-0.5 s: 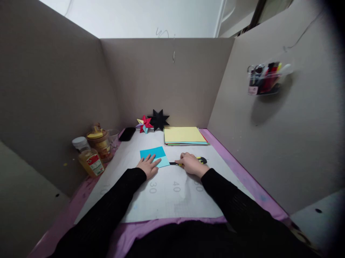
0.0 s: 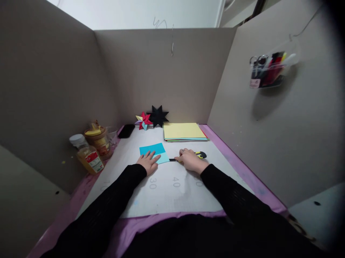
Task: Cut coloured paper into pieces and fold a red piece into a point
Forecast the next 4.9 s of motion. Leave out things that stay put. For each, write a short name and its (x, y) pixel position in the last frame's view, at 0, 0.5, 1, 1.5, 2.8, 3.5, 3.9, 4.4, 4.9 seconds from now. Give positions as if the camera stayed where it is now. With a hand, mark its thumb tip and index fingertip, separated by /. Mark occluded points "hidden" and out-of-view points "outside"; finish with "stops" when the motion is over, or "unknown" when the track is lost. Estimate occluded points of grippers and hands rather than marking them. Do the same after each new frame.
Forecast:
black and yellow utility knife: (189, 158) (187, 159) (185, 161) (180, 165) (172, 167) (164, 170) (157, 171) (167, 177) (214, 146)
right hand: (180, 160)/(176, 160) (177, 161)/(174, 161) (175, 165)/(173, 164) (181, 170)/(175, 159) (174, 169)/(171, 166) (167, 171)/(163, 167) (161, 174)/(158, 168) (174, 178)/(162, 175) (210, 147)/(213, 143)

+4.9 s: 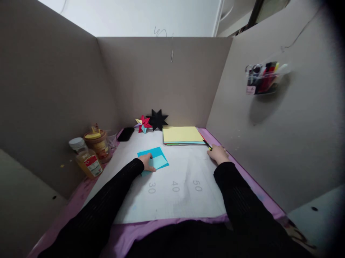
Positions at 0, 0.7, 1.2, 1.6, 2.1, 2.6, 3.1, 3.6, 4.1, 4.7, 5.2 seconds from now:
blue paper squares: (154, 156) (152, 156) (152, 156) (152, 156) (152, 156) (152, 156) (150, 158) (151, 161) (151, 162) (152, 154) (154, 151)
light blue paper strips: (158, 162) (155, 155) (155, 161) (127, 147) (122, 136) (125, 144) (128, 150) stops
left hand: (155, 171)/(152, 158) (152, 159)/(152, 155) (154, 166)/(152, 167) (127, 152)/(126, 155) (125, 149)/(125, 148) unknown
right hand: (209, 151)/(212, 147) (170, 155)/(170, 154) (169, 159)/(167, 157) (170, 156)/(169, 152) (168, 160)/(167, 155) (169, 158)/(167, 155) (159, 152)/(161, 151) unknown

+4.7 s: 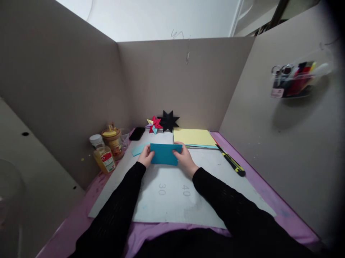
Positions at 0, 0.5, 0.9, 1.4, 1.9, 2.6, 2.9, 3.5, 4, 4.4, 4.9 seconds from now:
blue paper squares: (165, 154) (166, 152) (171, 148) (171, 146) (165, 153) (164, 152) (172, 146) (163, 157) (163, 156) (163, 155) (161, 154)
light blue paper strips: (140, 150) (140, 150) (140, 150) (140, 150) (140, 150) (140, 150) (144, 147) (144, 144) (140, 146) stops
left hand: (155, 151)/(154, 145) (155, 156)/(156, 155) (157, 156)/(155, 160) (161, 156)/(161, 160) (158, 153)/(158, 150) (156, 151)/(156, 149) (147, 156)/(147, 156) (144, 153)/(144, 150) (165, 168)/(169, 163) (164, 168)/(168, 160) (165, 165)/(167, 161)
right hand: (174, 150)/(175, 143) (175, 150)/(173, 149) (179, 148)/(179, 148) (178, 147)/(178, 146) (174, 152)/(172, 149) (175, 153)/(176, 155) (181, 150)/(183, 153) (171, 156)/(171, 152) (183, 145)/(183, 144) (182, 145)/(185, 139) (187, 146)/(187, 144)

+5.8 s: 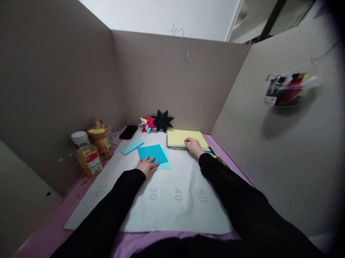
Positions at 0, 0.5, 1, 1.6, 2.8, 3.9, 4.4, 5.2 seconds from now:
blue paper squares: (154, 156) (154, 156) (154, 156) (154, 156) (151, 151) (143, 147) stops
yellow paper sheet: (187, 138) (187, 139) (187, 139) (186, 139) (170, 137) (168, 155) (170, 155) (171, 157)
left hand: (156, 168)/(160, 164) (156, 168)/(160, 163) (156, 168)/(160, 164) (156, 169)/(160, 164) (148, 150)/(154, 150) (152, 161)/(154, 154) (154, 159)/(153, 149) (155, 158)/(148, 149)
right hand: (187, 142)/(184, 141) (180, 146)/(179, 147) (178, 144)/(179, 144) (178, 144)/(178, 146) (186, 153)/(179, 151) (185, 158)/(181, 155) (186, 158)/(185, 157) (190, 156)/(190, 158)

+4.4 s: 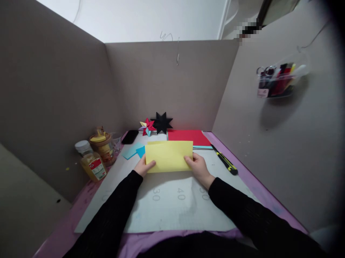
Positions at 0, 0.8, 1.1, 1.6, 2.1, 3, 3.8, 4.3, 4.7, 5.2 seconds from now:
left hand: (154, 161)/(153, 151) (155, 160)/(148, 151) (152, 156)/(146, 155) (151, 155)/(148, 158) stops
right hand: (186, 157)/(184, 157) (189, 155)/(190, 157) (189, 155)/(190, 157) (190, 155)/(192, 156) (191, 154)/(195, 158) (192, 154)/(196, 158) (194, 153)/(196, 153) (193, 152)/(194, 150) stops

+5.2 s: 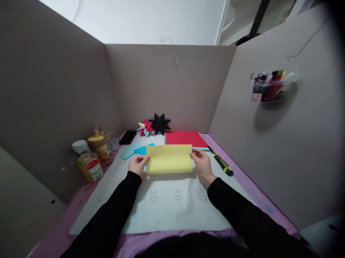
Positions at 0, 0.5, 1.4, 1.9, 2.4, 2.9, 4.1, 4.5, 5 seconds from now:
yellow paper sheet: (169, 159) (170, 160) (171, 164) (173, 166) (174, 166) (175, 168) (168, 164) (169, 166) (171, 168)
left hand: (149, 156)/(145, 159) (150, 157)/(149, 154) (152, 162)/(147, 148) (153, 166)/(152, 153) (154, 165)/(153, 155) (153, 164)/(154, 158) (148, 156)/(144, 156) stops
right hand: (191, 153)/(192, 150) (191, 153)/(192, 150) (191, 153)/(192, 150) (192, 153)/(192, 150) (193, 153)/(193, 149) (193, 153)/(192, 149) (189, 154)/(187, 151) (188, 156)/(189, 156) (187, 156)/(186, 155)

